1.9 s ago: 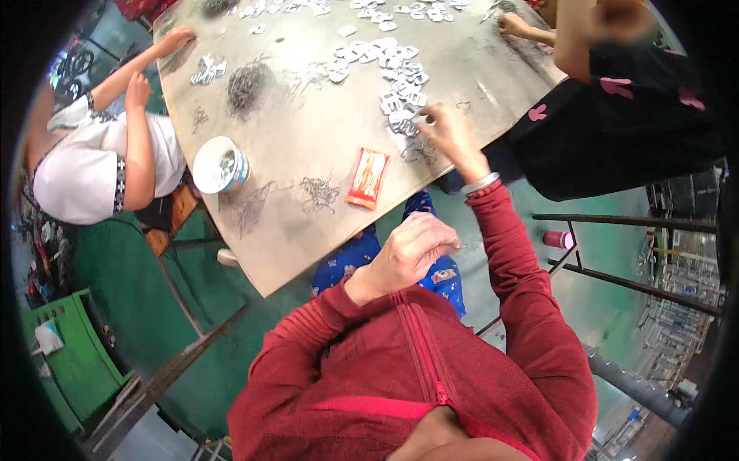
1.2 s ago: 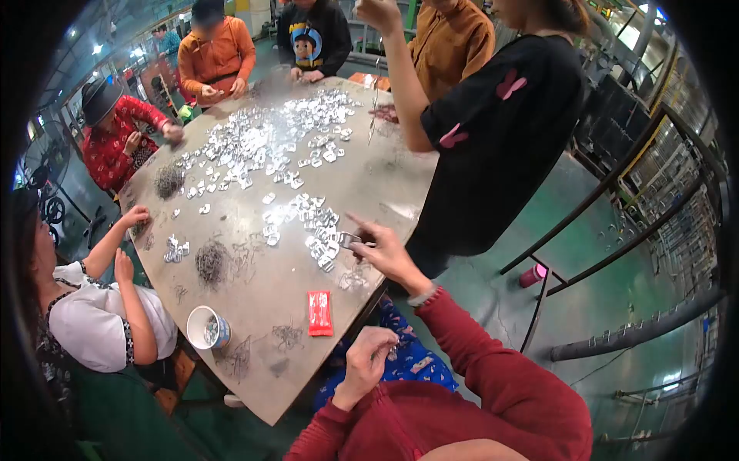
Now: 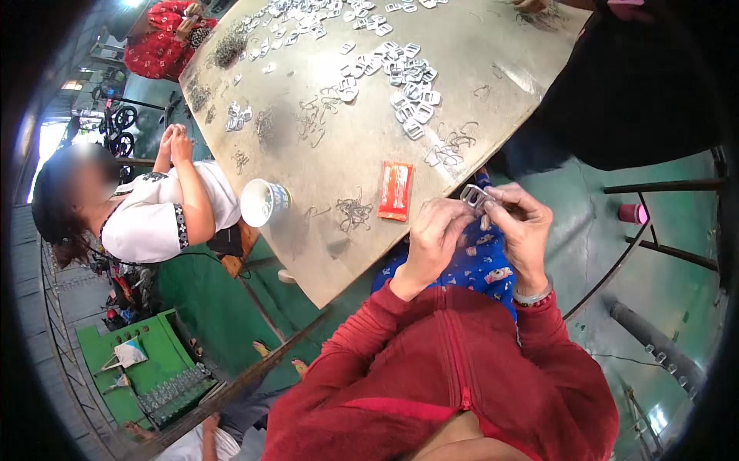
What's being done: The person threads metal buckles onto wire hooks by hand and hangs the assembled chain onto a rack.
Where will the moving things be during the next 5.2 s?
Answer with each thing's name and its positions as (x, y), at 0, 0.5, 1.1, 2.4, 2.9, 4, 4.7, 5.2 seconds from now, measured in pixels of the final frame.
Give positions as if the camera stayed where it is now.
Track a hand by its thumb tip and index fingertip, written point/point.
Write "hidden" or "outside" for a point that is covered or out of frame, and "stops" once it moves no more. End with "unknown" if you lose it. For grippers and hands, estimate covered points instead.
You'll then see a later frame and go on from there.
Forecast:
chain of metal buckles and wire hooks: (471, 219) (485, 208) (461, 241) (467, 249) (469, 229) (438, 256) (445, 228) (441, 229)
silver metal buckle: (473, 197) (486, 201) (485, 216) hidden hidden hidden hidden hidden
silver metal buckle: hidden hidden hidden hidden hidden (422, 105) (452, 198) (457, 212)
left hand: (464, 217)/(463, 208) (408, 90)/(403, 89) (405, 79)/(402, 73) (469, 237)/(467, 230) (462, 230)/(458, 225) (439, 252)/(437, 245) (445, 224)/(441, 216) (317, 142)/(314, 140)
right hand: (490, 204)/(488, 192) (503, 210)/(501, 196) (500, 220)/(500, 212) (476, 235)/(477, 229) (479, 216)/(481, 210) (418, 113)/(417, 101) (465, 207)/(464, 192) (472, 217)/(472, 206)

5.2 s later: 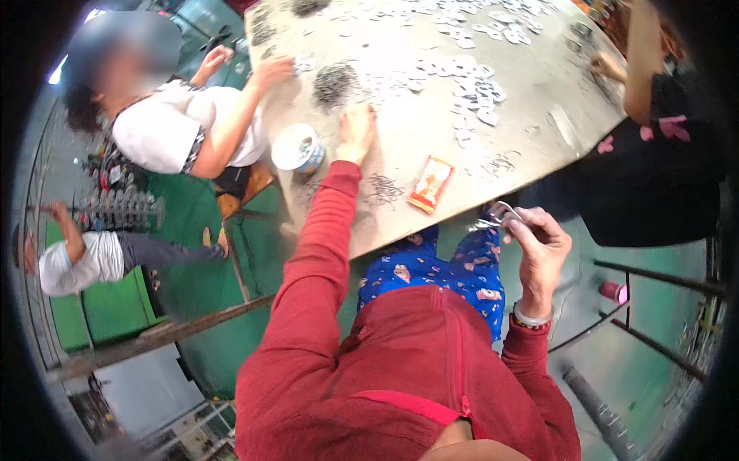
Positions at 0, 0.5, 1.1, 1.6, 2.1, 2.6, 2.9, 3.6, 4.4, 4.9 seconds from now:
chain of metal buckles and wire hooks: (483, 224) (470, 228) (474, 225) (494, 231) (478, 234) (475, 238) (473, 232) (488, 222) (486, 220) (470, 253)
silver metal buckle: (501, 213) (486, 210) hidden hidden hidden hidden hidden hidden hidden hidden
silver metal buckle: hidden hidden hidden hidden (464, 125) (464, 125) (475, 127) (499, 203) (494, 213) (477, 242)
left hand: (375, 114)/(372, 111) (457, 181)/(462, 175) (484, 225)/(483, 217) (484, 224)/(489, 220) (472, 224)/(478, 222) (470, 234)/(472, 229) (472, 228)/(473, 224) (488, 214)/(487, 209) (465, 116)/(452, 116) (469, 109)/(465, 106)
right hand: (512, 222)/(515, 212) (496, 217)/(499, 206) (496, 229)/(503, 225) (513, 212)/(511, 218) (467, 130)/(467, 122) (468, 136)/(469, 122) (471, 138)/(470, 129) (504, 210)/(508, 198) (500, 225)/(500, 214) (485, 244)/(487, 231)

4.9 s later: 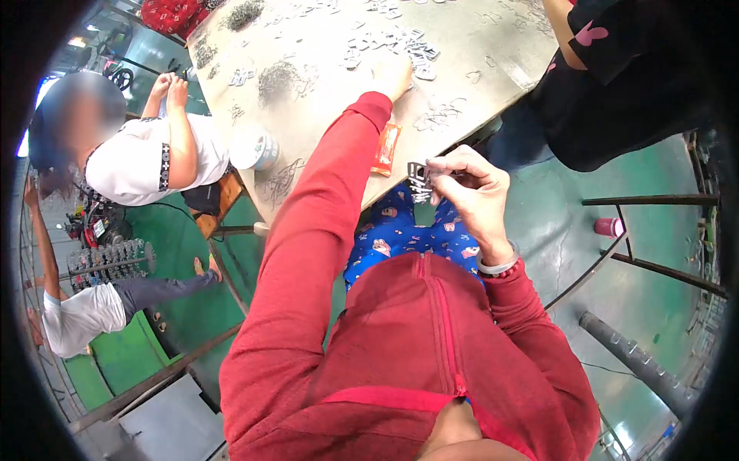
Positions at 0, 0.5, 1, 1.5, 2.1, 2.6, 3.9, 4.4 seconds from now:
chain of metal buckles and wire hooks: (420, 190) (423, 192) (433, 174) (431, 165) (431, 159) (439, 149) (444, 162) (418, 161)
silver metal buckle: (417, 172) (423, 174) (446, 150) hidden hidden hidden hidden hidden
silver metal buckle: hidden hidden hidden hidden (438, 94) (451, 119) (455, 145) hidden
left hand: (403, 70)/(400, 68) (368, 64)/(370, 62) (435, 153)/(433, 143) (429, 151)/(432, 145) (435, 145)/(438, 140) (440, 150)/(439, 136) (441, 157)/(436, 148) (424, 148)/(424, 141)
right hand: (434, 179)/(431, 163) (439, 180)/(436, 167) (452, 156)/(453, 144) (452, 116)/(451, 118) (442, 99)/(442, 87) (462, 127)/(463, 113) (459, 152)/(460, 146) (427, 100)/(426, 103)

